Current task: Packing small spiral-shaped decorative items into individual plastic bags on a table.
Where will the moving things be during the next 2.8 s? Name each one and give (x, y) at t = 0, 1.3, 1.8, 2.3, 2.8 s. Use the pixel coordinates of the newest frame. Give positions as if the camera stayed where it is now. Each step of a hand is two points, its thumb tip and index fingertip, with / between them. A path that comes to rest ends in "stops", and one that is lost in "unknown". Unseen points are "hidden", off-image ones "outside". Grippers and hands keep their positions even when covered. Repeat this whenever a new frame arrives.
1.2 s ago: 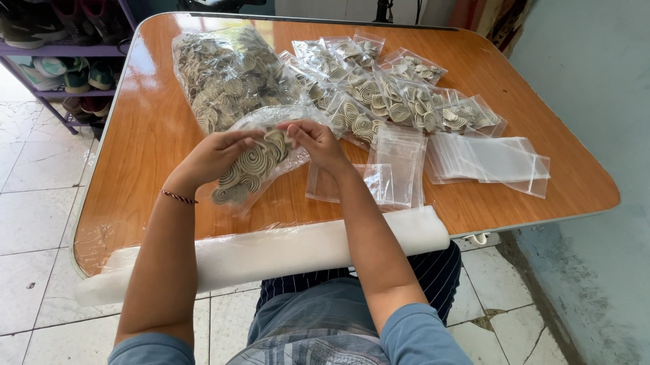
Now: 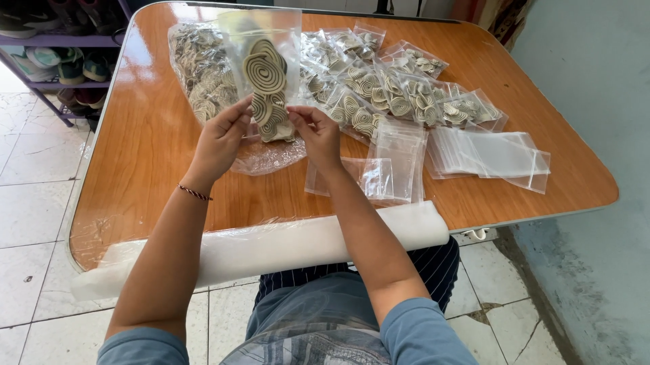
small clear zip bag of spiral pieces: (265, 79) (252, 100) (250, 98) (253, 102) (267, 116)
left hand: (247, 116)/(251, 97) (277, 132)/(267, 113) (272, 134)/(261, 112) (275, 134)/(266, 116) (275, 144)/(270, 120)
right hand: (290, 113)/(290, 107) (282, 122)/(279, 118) (266, 139)/(269, 122) (274, 133)/(273, 126) (275, 134)/(277, 117)

